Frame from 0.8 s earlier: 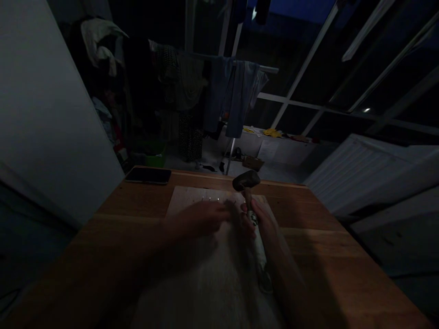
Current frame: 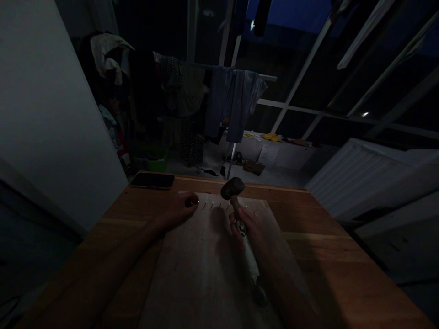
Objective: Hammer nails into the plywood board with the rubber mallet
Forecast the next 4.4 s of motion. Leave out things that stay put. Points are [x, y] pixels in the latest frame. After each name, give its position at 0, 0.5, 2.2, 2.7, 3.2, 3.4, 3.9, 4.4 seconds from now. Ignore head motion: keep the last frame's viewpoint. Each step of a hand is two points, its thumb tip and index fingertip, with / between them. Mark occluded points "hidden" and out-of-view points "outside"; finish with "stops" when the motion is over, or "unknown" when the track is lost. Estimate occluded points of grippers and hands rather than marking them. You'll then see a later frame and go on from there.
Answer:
rubber mallet with pale handle: [244, 237] [215, 240] [261, 276] stops
plywood board: [222, 260] [222, 260] [279, 252] [296, 254] [233, 260] [226, 259] stops
small steel nail: [198, 203] hidden [207, 211] [207, 211] [207, 211] [207, 211] [202, 207] [202, 205]
left hand: [196, 205]/[198, 204] [196, 205]/[198, 201] [249, 294]/[249, 275] [279, 291]/[272, 263] [183, 262]/[188, 252] [174, 258]/[178, 249] [202, 199]/[198, 195] [207, 186]/[202, 188]
right hand: [236, 206]/[229, 214] [205, 214]/[199, 211] [349, 292]/[334, 267] [366, 290]/[348, 267] [306, 295]/[293, 275] [284, 282]/[268, 259] [261, 262]/[243, 250] [278, 219]/[265, 209]

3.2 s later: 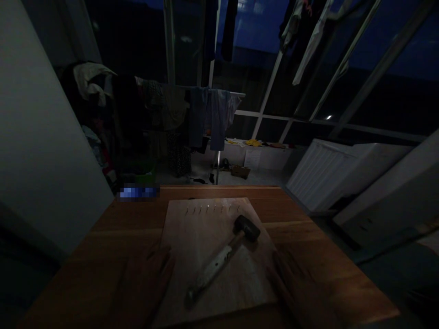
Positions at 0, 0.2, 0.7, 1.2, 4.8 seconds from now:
plywood board: [213, 253] [205, 251] stops
left hand: [168, 261]/[174, 253] [160, 258]/[165, 252] [184, 203]/[182, 201] [188, 192]/[185, 195] unknown
right hand: [277, 274]/[267, 260] [256, 264]/[242, 248] [238, 252]/[223, 244] [247, 212]/[237, 205] [218, 205]/[213, 208]

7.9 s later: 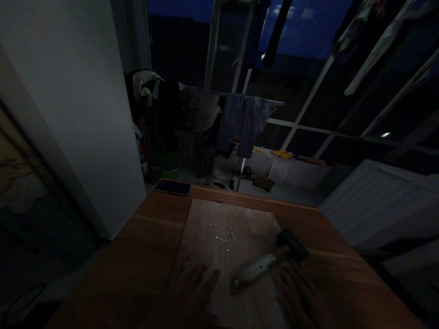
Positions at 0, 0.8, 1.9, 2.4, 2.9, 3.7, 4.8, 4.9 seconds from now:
rubber mallet with pale handle: [270, 260] [270, 260] [270, 260] [270, 260] [270, 260] [257, 252] [276, 248] [276, 247]
plywood board: [230, 260] [174, 245] [219, 248] [218, 248] [224, 250] stops
right hand: [285, 298]/[272, 278] [216, 296]/[211, 273] [279, 292]/[271, 276] [276, 293]/[270, 279] unknown

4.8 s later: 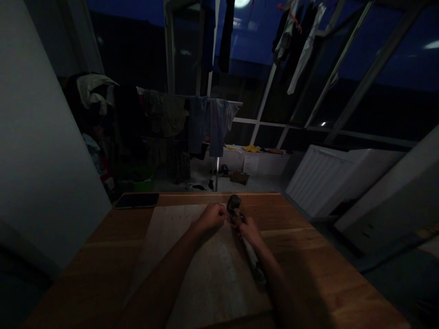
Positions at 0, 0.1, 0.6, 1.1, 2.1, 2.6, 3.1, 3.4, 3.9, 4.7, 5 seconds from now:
rubber mallet with pale handle: [246, 239] [246, 239] [245, 238] [245, 241] [243, 243] [245, 239] [245, 240] [239, 238] stops
right hand: [231, 216]/[233, 217] [231, 215]/[233, 218] [233, 212]/[235, 218] [233, 212]/[232, 217] [230, 213]/[230, 218] [232, 211]/[233, 217] [235, 210]/[237, 216] [233, 213]/[232, 220] [229, 214]/[227, 213] [229, 218]/[224, 217] [230, 218]/[225, 217]

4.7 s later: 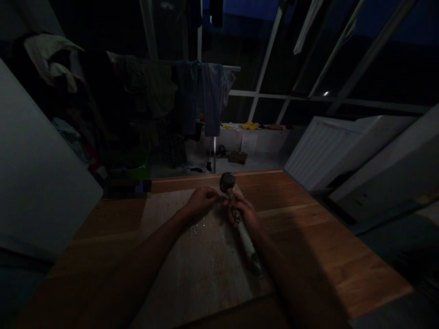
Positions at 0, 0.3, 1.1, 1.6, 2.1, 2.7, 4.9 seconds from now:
rubber mallet with pale handle: [239, 221] [240, 221] [237, 224] [238, 225] [240, 224] [239, 224] [227, 228]
small steel nail: hidden hidden hidden hidden [205, 217] [205, 190] [199, 195]
left hand: [219, 198]/[220, 200] [220, 198]/[219, 199] [217, 198]/[218, 199] [216, 199]/[218, 197] [198, 230]/[205, 223] [207, 195]/[211, 190] [200, 196]/[202, 193]
right hand: [231, 202]/[224, 201] [231, 202]/[226, 201] [226, 201]/[225, 206] [225, 202]/[224, 204] [227, 201]/[225, 203] [226, 201]/[225, 202] [216, 205]/[211, 209]

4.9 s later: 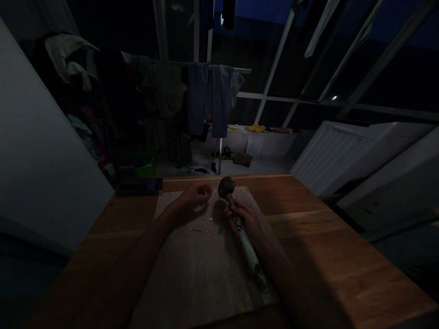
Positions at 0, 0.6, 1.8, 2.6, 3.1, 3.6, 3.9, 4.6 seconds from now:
rubber mallet with pale handle: [241, 230] [232, 227] [233, 230] [231, 231] [225, 232] [226, 231] [231, 229] [230, 230]
left hand: [211, 196]/[213, 193] [211, 200]/[213, 197] [206, 212]/[205, 211] [202, 202]/[204, 198] [204, 203]/[208, 196] unknown
right hand: [230, 206]/[225, 210] [223, 203]/[218, 206] [222, 204]/[219, 208] [220, 205]/[216, 207] [213, 207]/[208, 209] [213, 206]/[207, 205] [219, 202]/[213, 205] [218, 204]/[213, 208]

